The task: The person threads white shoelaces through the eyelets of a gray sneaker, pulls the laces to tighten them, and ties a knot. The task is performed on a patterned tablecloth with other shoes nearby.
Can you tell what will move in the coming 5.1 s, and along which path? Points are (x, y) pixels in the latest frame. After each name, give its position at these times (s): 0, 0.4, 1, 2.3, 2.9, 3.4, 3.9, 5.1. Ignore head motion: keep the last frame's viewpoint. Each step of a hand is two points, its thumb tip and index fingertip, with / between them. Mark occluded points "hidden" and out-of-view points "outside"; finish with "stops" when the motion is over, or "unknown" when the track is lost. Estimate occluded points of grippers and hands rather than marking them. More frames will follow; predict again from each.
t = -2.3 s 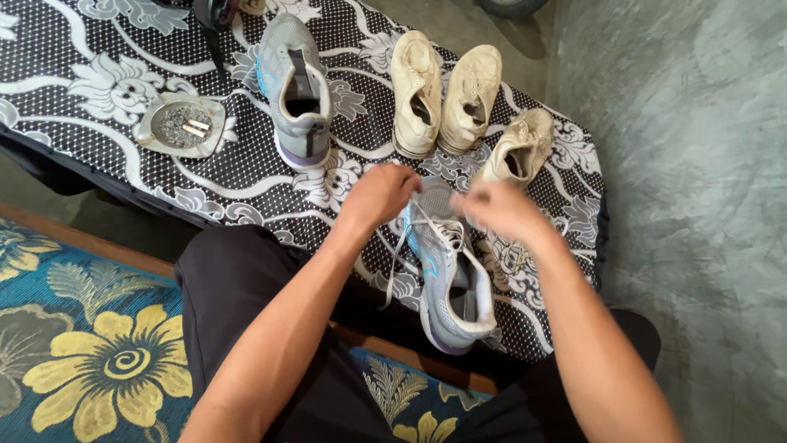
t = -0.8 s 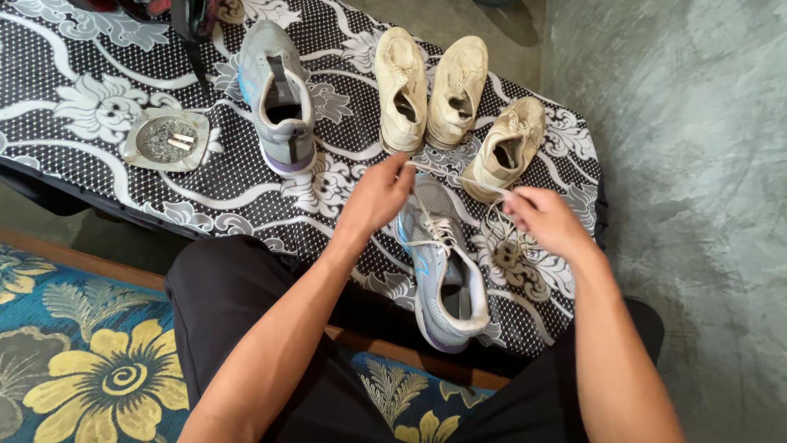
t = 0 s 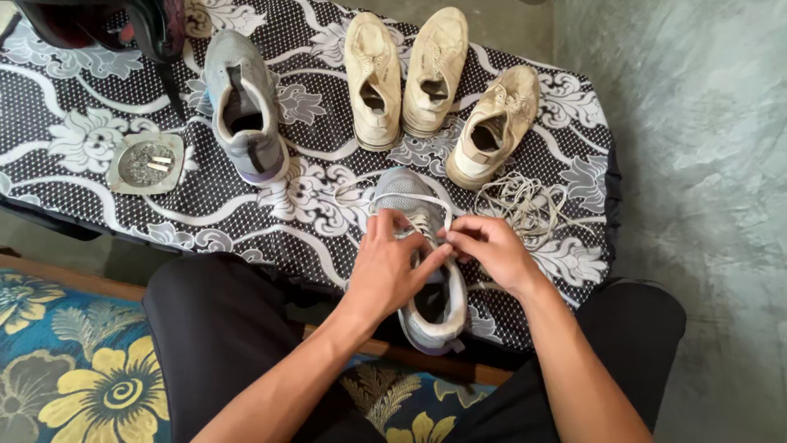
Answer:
white shoelace: (421, 219) (421, 220) (418, 222) (421, 228) (413, 238) (387, 243) (398, 241) (419, 241)
left hand: (447, 258)/(423, 250) (432, 263)/(422, 249) (431, 263)/(420, 251) (407, 245)/(405, 244) (294, 182)/(302, 198) (115, 169)/(124, 178) (294, 169)/(303, 183) (413, 248)/(411, 233)
right hand: (452, 236)/(442, 238) (453, 240)/(445, 240) (440, 246)/(436, 240) (455, 234)/(452, 231) (456, 230)/(452, 227) (443, 247)/(440, 242) (427, 267)/(427, 229) (444, 233)/(430, 216)

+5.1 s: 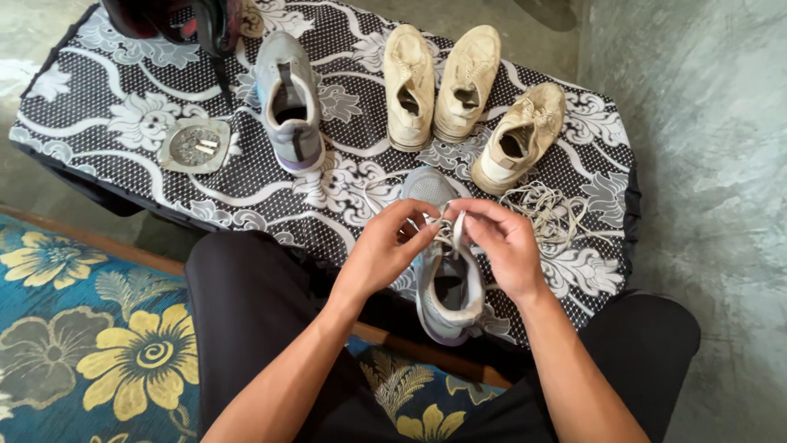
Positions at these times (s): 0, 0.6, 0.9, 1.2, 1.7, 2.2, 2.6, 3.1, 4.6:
white shoelace: (443, 226) (437, 228) (428, 227) (416, 225) (438, 233) (443, 232) (443, 231) (441, 231) (448, 243)
left hand: (436, 232)/(435, 219) (414, 214)/(415, 218) (383, 183)/(391, 182) (398, 199)/(399, 192) (430, 239)/(426, 231) (431, 251)/(429, 242) (438, 256)/(435, 247) (438, 256)/(431, 245) (423, 251)/(446, 229)
right hand: (466, 221)/(454, 205) (452, 237)/(451, 219) (450, 251)/(451, 242) (433, 245)/(437, 239) (452, 238)/(445, 231) (446, 265)/(453, 255) (452, 264)/(453, 257) (451, 262)/(450, 258) (519, 251)/(511, 250)

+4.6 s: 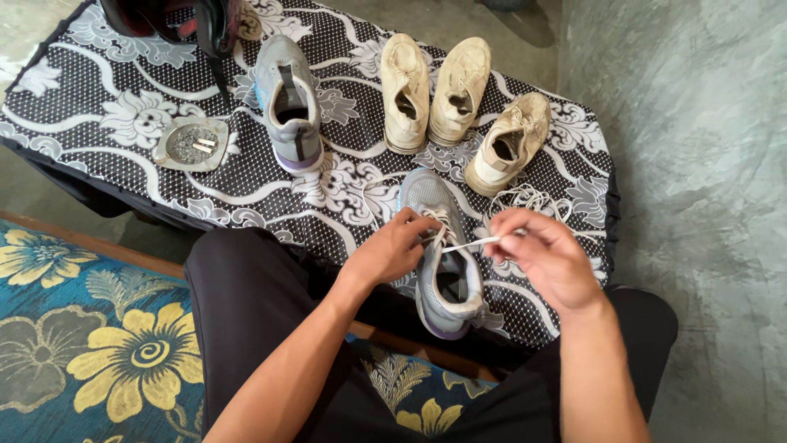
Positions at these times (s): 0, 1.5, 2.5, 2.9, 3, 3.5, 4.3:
white shoelace: (448, 236) (449, 229) (441, 226) (438, 223) (435, 222) (443, 232) (440, 211)
left hand: (419, 247)/(441, 226) (428, 210)/(426, 204) (383, 173)/(392, 196) (367, 173)/(344, 167) (383, 179)/(347, 158) (452, 250)/(456, 223) (406, 191)/(401, 195)
right hand: (513, 242)/(506, 242) (580, 130)/(562, 138) (499, 200)/(489, 210) (636, 185)/(625, 202) (629, 186)/(621, 206) (468, 236)/(465, 235) (590, 205)/(580, 221)

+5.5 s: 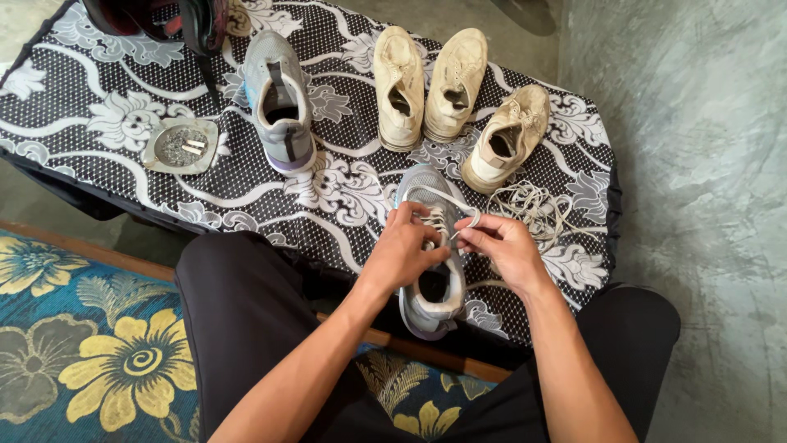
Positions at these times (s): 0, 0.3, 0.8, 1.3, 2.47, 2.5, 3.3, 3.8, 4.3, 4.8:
white shoelace: (439, 217) (438, 218) (438, 219) (437, 218) (423, 219) (424, 219) (429, 228) (441, 221) (342, 55) (342, 55)
left hand: (447, 257)/(438, 244) (443, 256)/(437, 243) (439, 253)/(432, 246) (437, 254)/(437, 245) (345, 158)/(353, 174) (331, 153)/(339, 170) (430, 250)/(426, 219) (430, 242)/(429, 211) (427, 263)/(416, 229) (401, 224)/(399, 205)
right hand: (465, 234)/(457, 229) (459, 247)/(458, 243) (454, 255)/(454, 253) (454, 249)/(455, 241) (444, 257)/(448, 244) (443, 257)/(448, 244) (441, 256)/(438, 238) (466, 226)/(456, 228) (436, 253)/(441, 218) (457, 239)/(447, 200)

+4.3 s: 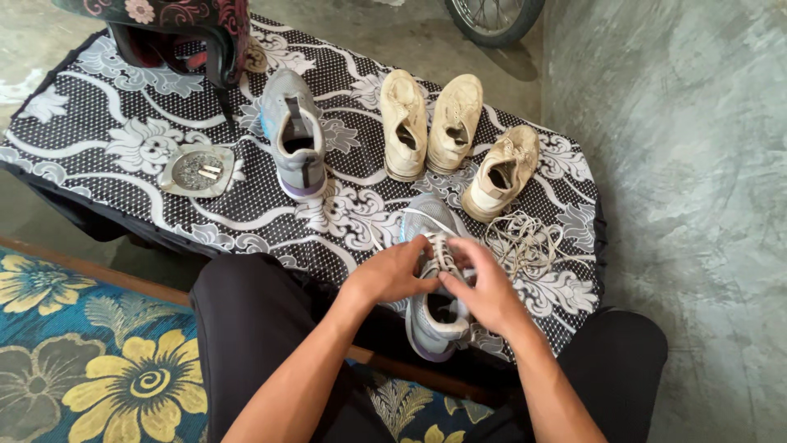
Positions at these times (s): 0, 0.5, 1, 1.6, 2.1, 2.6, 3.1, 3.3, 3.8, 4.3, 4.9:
gray sneaker with blue accents: (437, 277) (438, 263) (369, 127) (353, 127) stops
gray sneaker with blue accents: (294, 133) (294, 133) (294, 133) (288, 127) (300, 146) (441, 238) (464, 268) (461, 268) (457, 273) stops
white shoelace: (524, 242) (524, 242) (524, 242) (524, 242) (524, 242) (524, 242) (518, 244) (519, 243) (532, 246) (492, 239) (438, 219)
left hand: (437, 285)/(425, 253) (413, 248)/(410, 231) (346, 191)/(334, 172) (333, 174)/(308, 146) (315, 151)/(297, 147) (476, 309)/(479, 301) (484, 302)/(477, 294) (466, 288)/(472, 267) (458, 275)/(460, 260) (469, 266)/(471, 243) (245, 178)/(277, 180)
right hand: (446, 274)/(449, 242) (464, 261)/(454, 226) (394, 117)/(393, 98) (369, 158)/(379, 138) (464, 238)/(454, 234) (522, 255)/(515, 252) (531, 245)/(527, 234) (547, 237)/(562, 225) (606, 222)/(608, 216) (471, 237)/(467, 227) (568, 229)/(558, 238)

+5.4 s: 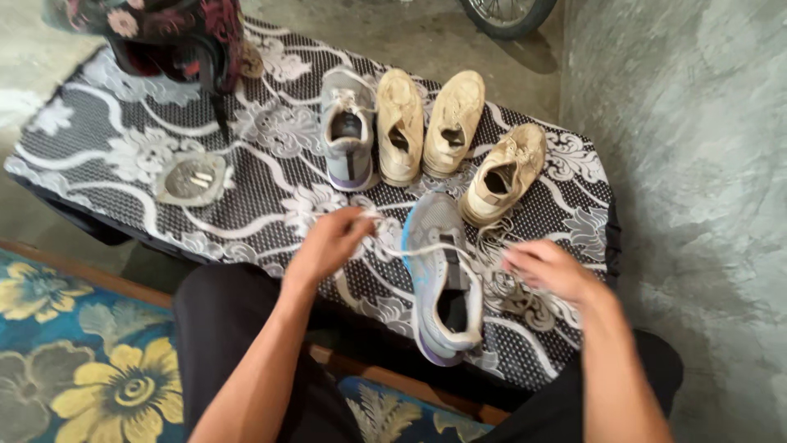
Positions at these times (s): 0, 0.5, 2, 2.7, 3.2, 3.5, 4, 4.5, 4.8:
gray sneaker with blue accents: (443, 278) (443, 278) (443, 278) (433, 294) stops
white shoelace: (437, 249) (442, 224) (436, 232) (426, 227) stops
left hand: (365, 217)/(369, 222) (460, 247)/(466, 215) (397, 223)/(398, 216) (437, 268)/(420, 226) (438, 265)/(431, 237) (434, 269)/(429, 249) (441, 267)/(437, 250) (441, 263)/(438, 249) (439, 260)/(433, 251)
right hand: (508, 250)/(503, 264) (461, 235)/(454, 255) (486, 242)/(470, 257) (453, 251)/(446, 243) stops

